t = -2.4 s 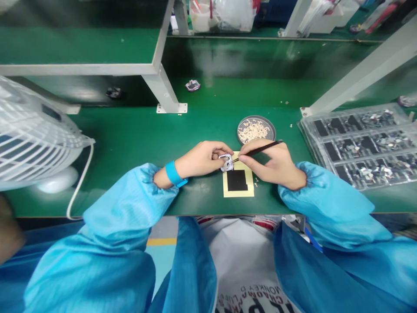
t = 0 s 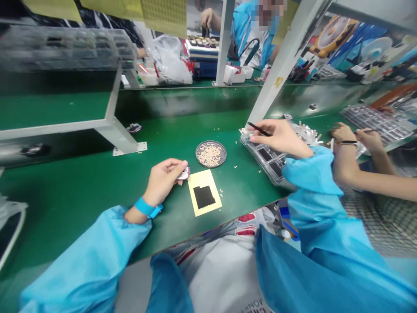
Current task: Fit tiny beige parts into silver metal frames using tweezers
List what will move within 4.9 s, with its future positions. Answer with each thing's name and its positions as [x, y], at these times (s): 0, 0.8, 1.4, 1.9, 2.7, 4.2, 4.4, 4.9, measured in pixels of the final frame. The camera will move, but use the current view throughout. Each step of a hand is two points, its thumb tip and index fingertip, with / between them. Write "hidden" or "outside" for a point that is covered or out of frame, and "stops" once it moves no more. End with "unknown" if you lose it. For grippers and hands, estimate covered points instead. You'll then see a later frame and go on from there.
black tweezers: [259, 130] [209, 158] [209, 156] [210, 157] [207, 160] [205, 167] [210, 161] [205, 167]
small silver and pink metal frame: [184, 173] [190, 163] [192, 164] [192, 164] [198, 168] [193, 170] stops
left hand: [189, 162]/[186, 168] [188, 170]/[189, 157] [195, 174]/[190, 157] [195, 175]/[191, 158] [198, 175]/[200, 167] [194, 176]/[198, 170] stops
right hand: [251, 139]/[249, 130] [198, 169]/[199, 171] [197, 165]/[200, 170] [196, 168]/[201, 167] [190, 173]/[202, 169] [200, 172]/[199, 171] [200, 170]/[199, 166] [198, 175]/[199, 173]

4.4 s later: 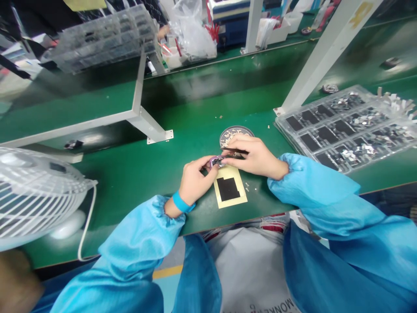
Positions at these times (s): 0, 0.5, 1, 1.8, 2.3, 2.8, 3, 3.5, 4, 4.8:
black tweezers: [235, 151] [229, 158] [247, 132] [234, 159] [234, 160] [235, 160] [232, 160] [231, 159] [229, 158] [225, 162]
small silver and pink metal frame: [216, 162] [216, 163] [206, 153] [178, 114] stops
left hand: [217, 165]/[220, 160] [218, 167]/[222, 161] [208, 157]/[206, 148] [199, 136]/[203, 135] [199, 137]/[203, 136] [199, 137]/[202, 135] [198, 137]/[202, 135] stops
right hand: [223, 162]/[222, 157] [221, 166]/[222, 163] [242, 134]/[238, 129] [226, 163]/[229, 165] [227, 165]/[229, 166] [227, 165]/[228, 165] [226, 164]/[228, 165] [226, 164]/[227, 163] [226, 163]/[227, 163] [225, 166]/[226, 166]

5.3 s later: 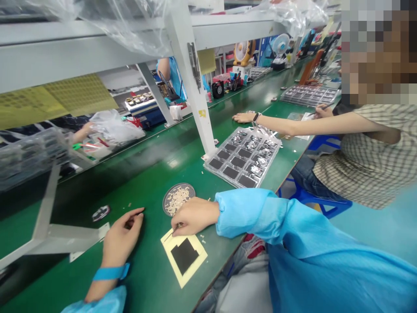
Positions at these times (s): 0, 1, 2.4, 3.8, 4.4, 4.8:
black tweezers: [175, 230] hidden [173, 222] stops

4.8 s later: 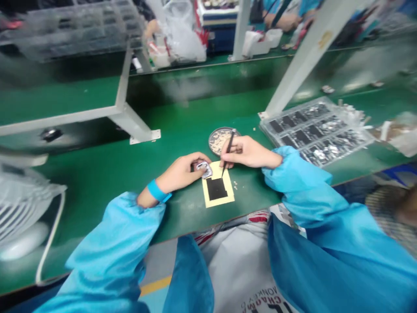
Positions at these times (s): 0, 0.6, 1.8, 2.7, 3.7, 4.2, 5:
black tweezers: [228, 152] [328, 147] [228, 142] [225, 145] stops
small silver and pink metal frame: [203, 169] [210, 166] [200, 156] [205, 155] stops
small black screen module with flex cable: hidden [319, 153] [212, 153] [209, 153] stops
left hand: [207, 170]/[210, 164] [218, 163]/[214, 159] [195, 146]/[204, 148] [210, 163]/[207, 143] stops
right hand: [221, 157]/[224, 159] [320, 154]/[320, 147] [215, 153]/[212, 146] [210, 153]/[218, 159] [209, 154]/[219, 159] [209, 154]/[217, 158] [210, 157]/[216, 147]

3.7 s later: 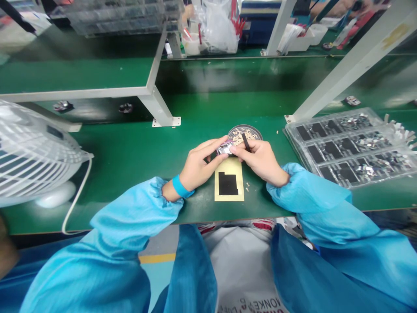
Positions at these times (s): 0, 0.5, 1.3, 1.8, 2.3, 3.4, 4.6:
black tweezers: [246, 143] [247, 143] [247, 144] [242, 147] [238, 143] [234, 154] [244, 145]
small silver and pink metal frame: [224, 150] [226, 149] [226, 148] [230, 152] [227, 151] [222, 155] [189, 107]
left hand: [227, 156]/[229, 138] [226, 157]/[229, 138] [229, 157]/[226, 138] [231, 158]/[232, 146] [230, 154]/[229, 147] [223, 158]/[228, 151] [206, 141]/[209, 134]
right hand: [228, 149]/[236, 156] [229, 149]/[234, 154] [228, 152]/[236, 144] [222, 157]/[229, 154] [220, 153]/[229, 154] [230, 156]/[228, 154] [236, 147]/[233, 144]

